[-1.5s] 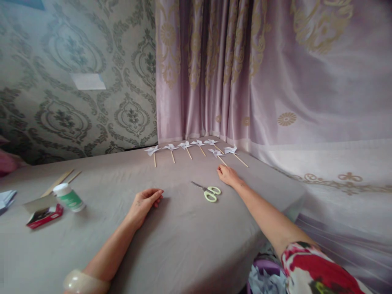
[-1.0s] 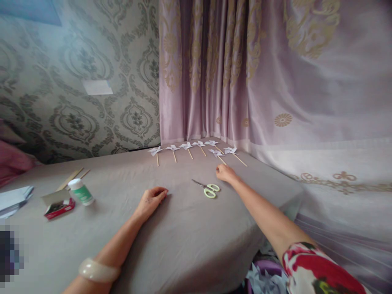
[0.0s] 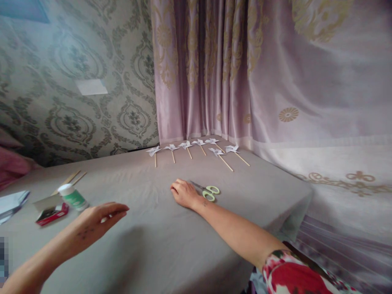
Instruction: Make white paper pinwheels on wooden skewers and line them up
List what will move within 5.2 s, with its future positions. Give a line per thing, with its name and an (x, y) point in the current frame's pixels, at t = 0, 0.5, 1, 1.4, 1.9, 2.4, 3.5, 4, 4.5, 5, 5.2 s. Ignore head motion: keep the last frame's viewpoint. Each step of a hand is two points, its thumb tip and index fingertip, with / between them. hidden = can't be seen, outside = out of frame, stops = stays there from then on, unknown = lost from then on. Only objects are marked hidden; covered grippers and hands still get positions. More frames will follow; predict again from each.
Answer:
white paper square: (12, 199) (12, 199) (12, 199) (12, 199) (3, 208) (6, 207) (4, 208) (3, 206) outside (98, 154) (133, 172)
left hand: (125, 214)/(129, 213) outside outside outside (3, 219)/outside outside outside outside outside (93, 159)/(94, 161) (134, 176)/(134, 180)
right hand: (173, 189)/(171, 191) (173, 194)/(173, 195) stops

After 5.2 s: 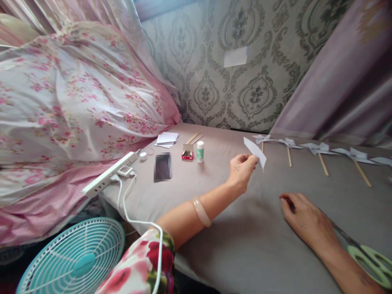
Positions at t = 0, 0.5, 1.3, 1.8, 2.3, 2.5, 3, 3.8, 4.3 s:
white paper square: (255, 152) (272, 181) (280, 182) (279, 184) (293, 179) (289, 176) (286, 176) (270, 155) (270, 148)
scissors with pale green handles: (361, 252) (361, 252) (361, 252) (361, 252) (361, 252) (361, 252) (361, 252) (344, 241) (335, 215)
left hand: (257, 157)/(255, 162) (274, 177)/(266, 184) (277, 170)/(280, 178) (285, 183)/(278, 182) (273, 168)/(270, 176) (295, 192)/(284, 188) (287, 189)/(278, 188) (276, 163)/(265, 166) (278, 157)/(267, 161)
right hand: (283, 200)/(280, 199) (285, 190)/(277, 194) (292, 189)/(291, 197) (293, 190)/(292, 200) (307, 186)/(304, 194) (304, 184)/(300, 192) (300, 185)/(295, 194) (364, 257)/(374, 261) (344, 221)/(345, 226)

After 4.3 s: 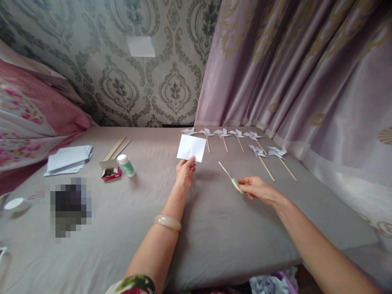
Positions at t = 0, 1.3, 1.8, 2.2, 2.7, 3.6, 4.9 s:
white paper square: (191, 149) (196, 145) (197, 145) (198, 146) (198, 146) (202, 147) (202, 148)
scissors with pale green handles: (233, 181) (206, 176) (207, 176) (207, 175) stops
left hand: (197, 156)/(191, 161) (198, 154)/(196, 156) (199, 155)/(198, 156) (201, 155)/(199, 156) (200, 155)/(199, 157) (204, 157)/(202, 159) (205, 157)/(203, 159)
right hand: (234, 189)/(235, 189) (199, 177)/(204, 189) (199, 176)/(205, 188) (200, 176)/(206, 188) (200, 176)/(207, 187) stops

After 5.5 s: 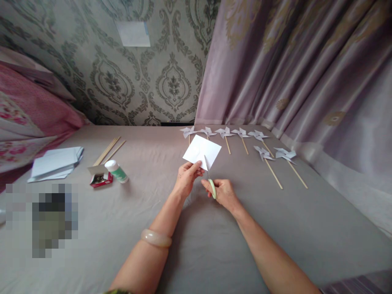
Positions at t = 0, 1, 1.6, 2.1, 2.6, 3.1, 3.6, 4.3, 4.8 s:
white paper square: (202, 152) (214, 169) (215, 158) (199, 148) (202, 149) (202, 149) (206, 150) (209, 151) (209, 149)
scissors with pale green handles: (210, 180) (235, 168) (241, 167) (214, 185) (215, 182) (215, 180) (217, 179) stops
left hand: (204, 162)/(200, 168) (206, 171)/(204, 170) (220, 174)/(214, 173) (208, 161)/(201, 164) (210, 163)/(205, 164) (210, 162)/(204, 165) (213, 165)/(209, 165) (216, 167)/(212, 166) (216, 167)/(212, 165)
right hand: (201, 182)/(207, 193) (223, 173)/(228, 178) (230, 165)/(229, 173) (208, 186)/(208, 198) (205, 184)/(211, 196) (205, 184)/(213, 196) (207, 183)/(213, 194) stops

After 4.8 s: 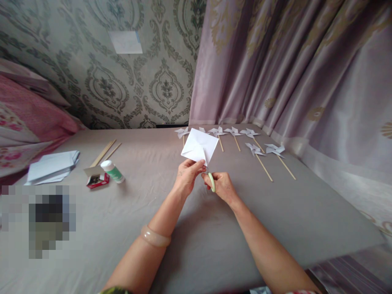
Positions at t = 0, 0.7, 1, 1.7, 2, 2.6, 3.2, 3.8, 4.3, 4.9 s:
white paper square: (200, 146) (200, 146) (194, 149) (213, 153) (198, 146) (195, 144) (194, 143) (198, 146) stops
scissors with pale green handles: (209, 173) (207, 178) (226, 163) (233, 163) (223, 165) (206, 177) (207, 176) (209, 174) stops
left hand: (206, 162)/(203, 161) (199, 158)/(196, 162) (189, 157)/(186, 159) (217, 169)/(213, 169) (204, 160)/(199, 163) (201, 158)/(196, 162) (200, 158)/(196, 161) (205, 160)/(202, 162) stops
right hand: (201, 176)/(207, 187) (199, 182)/(204, 189) (216, 164)/(214, 172) (221, 162)/(224, 167) (215, 163)/(213, 173) (197, 179)/(203, 190) (197, 180)/(204, 189) (200, 177)/(206, 187) (201, 176)/(207, 186) (203, 176)/(208, 186)

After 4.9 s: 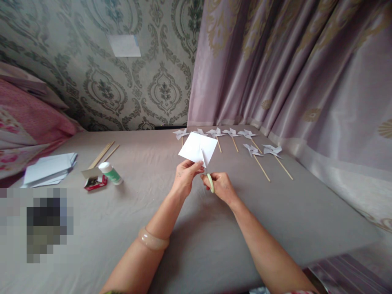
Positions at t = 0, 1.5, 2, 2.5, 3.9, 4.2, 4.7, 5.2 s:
white paper square: (198, 149) (206, 146) (206, 146) (205, 143) (166, 160) (171, 162) stops
scissors with pale green handles: (208, 174) (244, 158) (226, 163) (225, 162) (189, 198) (191, 197) stops
left hand: (205, 163)/(202, 163) (196, 158)/(195, 158) (203, 149)/(194, 148) (203, 142)/(199, 143) (175, 170)/(170, 174) (179, 173)/(175, 174) stops
right hand: (201, 177)/(206, 187) (235, 156)/(230, 161) (220, 162)/(219, 169) (219, 161)/(218, 170) (178, 208)/(185, 212) (180, 203)/(188, 211) (180, 203)/(193, 210) (182, 203)/(193, 211)

